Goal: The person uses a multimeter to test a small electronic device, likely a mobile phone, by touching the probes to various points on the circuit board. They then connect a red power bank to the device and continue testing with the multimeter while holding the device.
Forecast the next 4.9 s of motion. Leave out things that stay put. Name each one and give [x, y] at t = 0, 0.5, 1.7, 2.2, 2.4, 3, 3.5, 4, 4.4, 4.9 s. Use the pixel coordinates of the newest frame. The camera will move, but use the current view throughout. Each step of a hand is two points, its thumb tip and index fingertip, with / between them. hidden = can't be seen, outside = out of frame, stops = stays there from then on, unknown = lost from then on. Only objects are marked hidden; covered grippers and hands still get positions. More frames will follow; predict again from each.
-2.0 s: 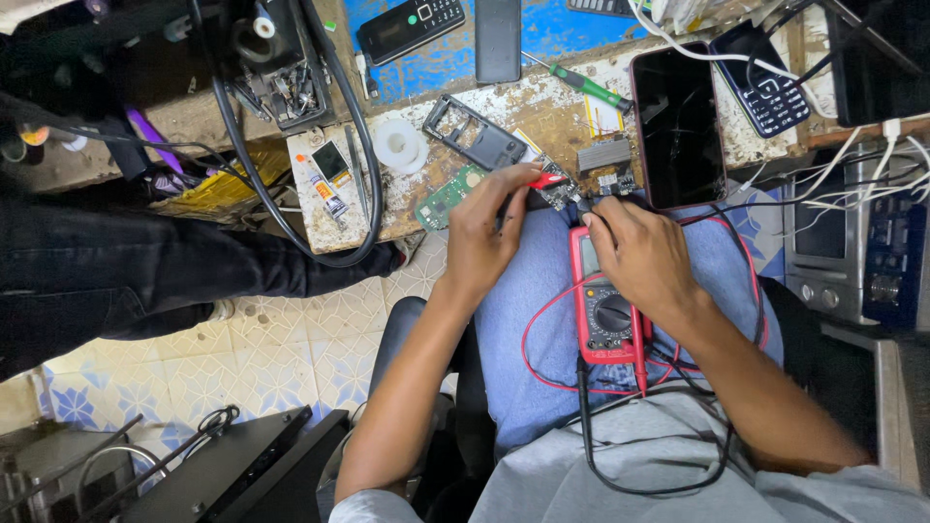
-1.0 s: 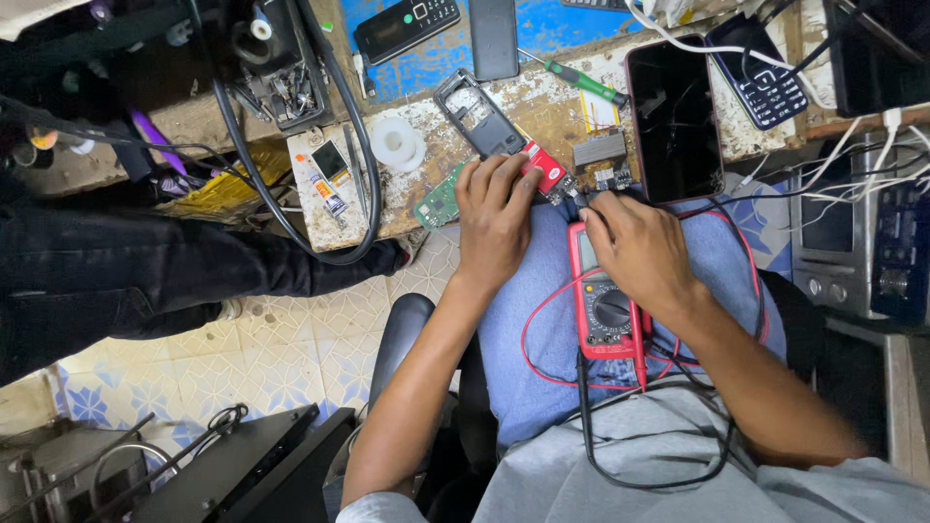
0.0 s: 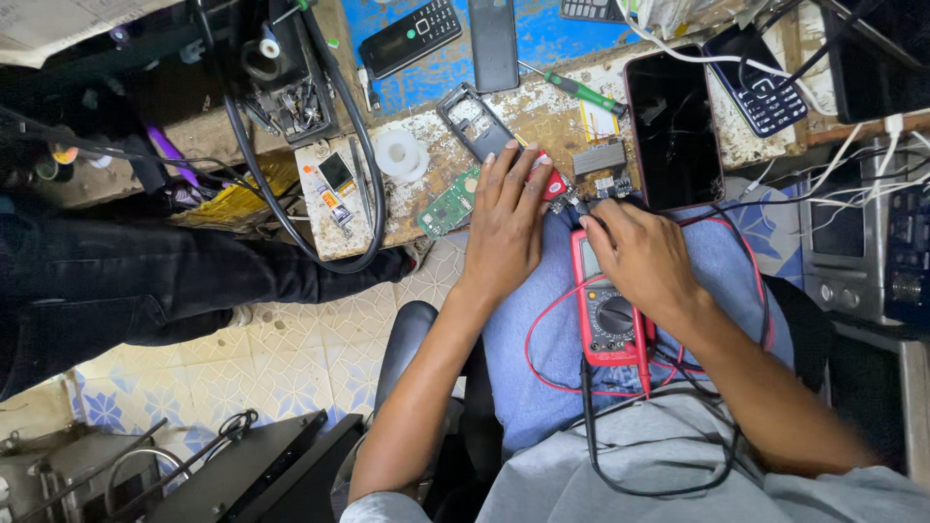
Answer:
left hand: [548, 210]/[553, 168] [554, 212]/[553, 167] [556, 209]/[552, 169] [560, 210]/[553, 171] [559, 210]/[554, 173] [560, 212]/[557, 178] [559, 213]/[561, 179] [573, 221]/[562, 180] stops

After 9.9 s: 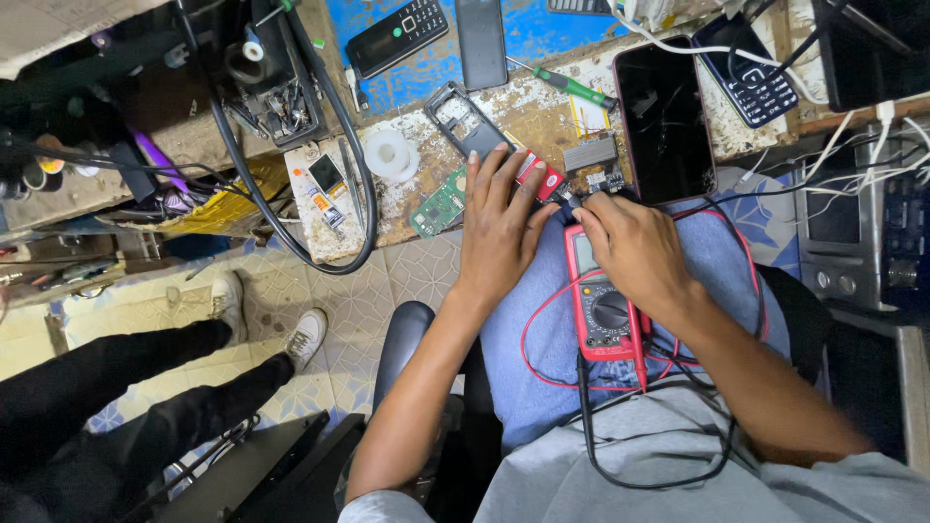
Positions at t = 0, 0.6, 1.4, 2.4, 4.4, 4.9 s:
red phone battery: [542, 176] [541, 179] [442, 146] stops
phone circuit board with screen: [561, 193] [564, 194] [537, 175] [545, 174] [531, 182] [531, 182]
black cable with plug: [573, 205] [575, 206] [575, 208] [575, 207] [616, 253] [550, 214]
left hand: [562, 216]/[548, 173] [554, 213]/[534, 161] [453, 174]/[426, 134] [568, 217]/[557, 209] unknown
right hand: [580, 222]/[590, 228] [581, 224]/[590, 227] [586, 229]/[595, 232] [584, 226]/[590, 231] [615, 269]/[614, 255] [543, 250]/[533, 227]

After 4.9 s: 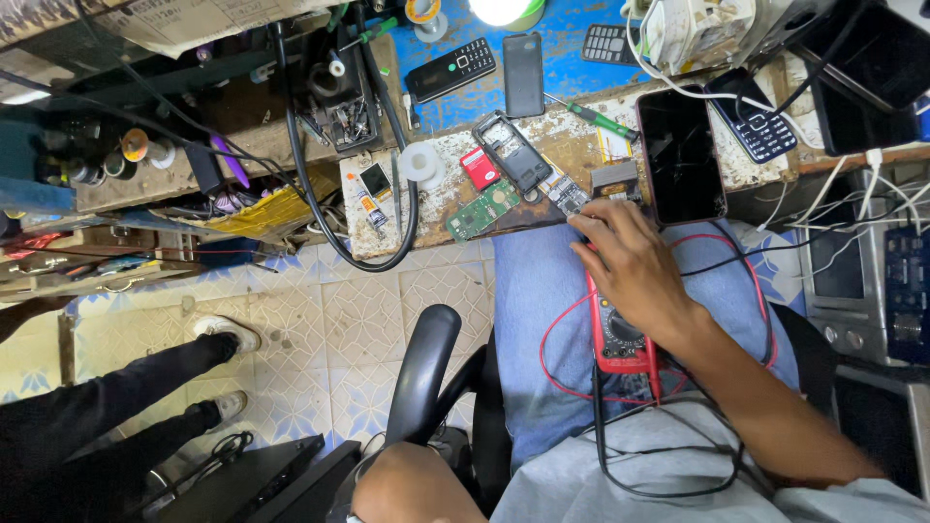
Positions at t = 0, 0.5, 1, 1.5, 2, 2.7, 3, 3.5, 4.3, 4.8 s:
phone circuit board with screen: [564, 190] [564, 190] [562, 181] [553, 164] [625, 180] [611, 256] [610, 271] [608, 270] [610, 268] [626, 282]
dark grey phone housing frame: [511, 151] [511, 151] [524, 151] [534, 144] [564, 181] [602, 212] [603, 219] [596, 224] [597, 224] [618, 250]
right hand: [575, 250]/[569, 228] [585, 245]/[566, 219] [585, 229]/[571, 213] [582, 174]/[568, 161] [654, 180]/[635, 161] [589, 347]/[558, 340] [605, 361]/[566, 357] [573, 384]/[575, 330] [574, 383]/[573, 328] [685, 299]/[678, 263]

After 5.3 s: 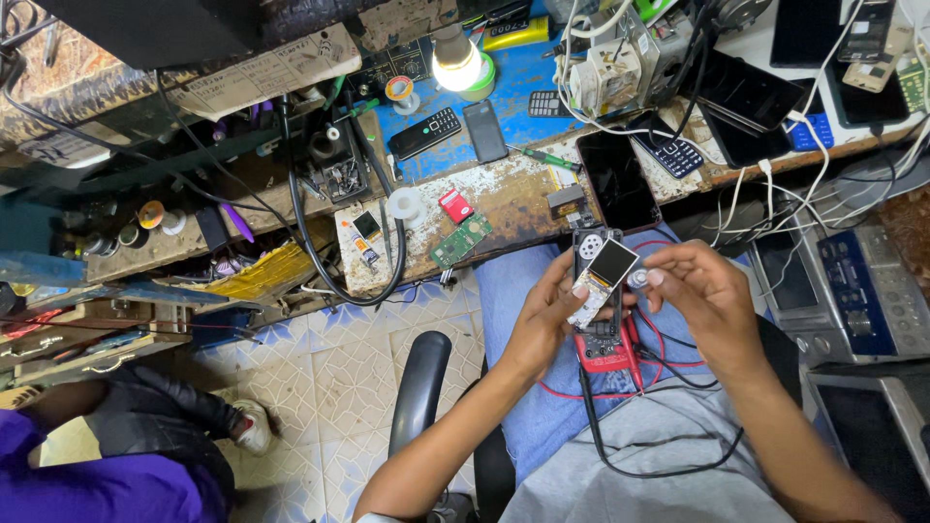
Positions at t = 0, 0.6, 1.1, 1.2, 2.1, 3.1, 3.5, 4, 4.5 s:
phone circuit board with screen: [600, 282] [592, 276] [612, 293] [617, 297] [617, 303] [623, 306] [619, 303] [617, 312] [599, 291]
dark grey phone housing frame: [593, 266] [581, 261] [605, 277] [607, 277] [603, 281] [614, 287] [611, 285] [612, 289] [586, 279]
left hand: [589, 299]/[591, 252] [579, 292]/[575, 247] [603, 310]/[602, 258] [603, 311]/[606, 261] [605, 311]/[607, 265] [612, 317]/[616, 266] [606, 311]/[608, 262] [612, 315]/[617, 267] [583, 294]/[587, 258]
right hand: [656, 284]/[651, 267] [621, 312]/[614, 291] [648, 296]/[639, 258] [657, 280]/[645, 255] [626, 277]/[618, 267] [630, 269]/[624, 249] [635, 273]/[621, 252] [625, 278]/[617, 252] [622, 282]/[621, 254]

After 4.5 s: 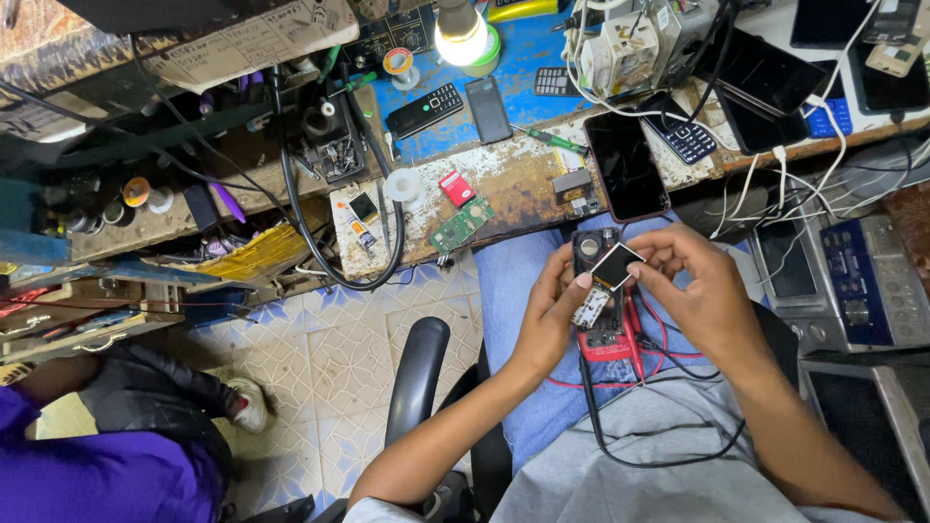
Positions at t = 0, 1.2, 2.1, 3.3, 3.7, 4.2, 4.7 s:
phone circuit board with screen: [606, 283] [579, 252] [578, 251] [566, 260] stops
dark grey phone housing frame: [593, 270] [555, 250] [557, 258] stops
left hand: [589, 286]/[595, 249] [575, 284]/[556, 233] [550, 256]/[560, 231] [544, 252]/[554, 236] [540, 257]/[560, 236] [548, 258]/[563, 235] [556, 262]/[557, 246]
right hand: [631, 274]/[631, 246] [580, 311]/[603, 264] [596, 298]/[596, 260] [576, 305]/[587, 270] [580, 302]/[595, 264] [583, 302]/[598, 263] [578, 308]/[590, 270]

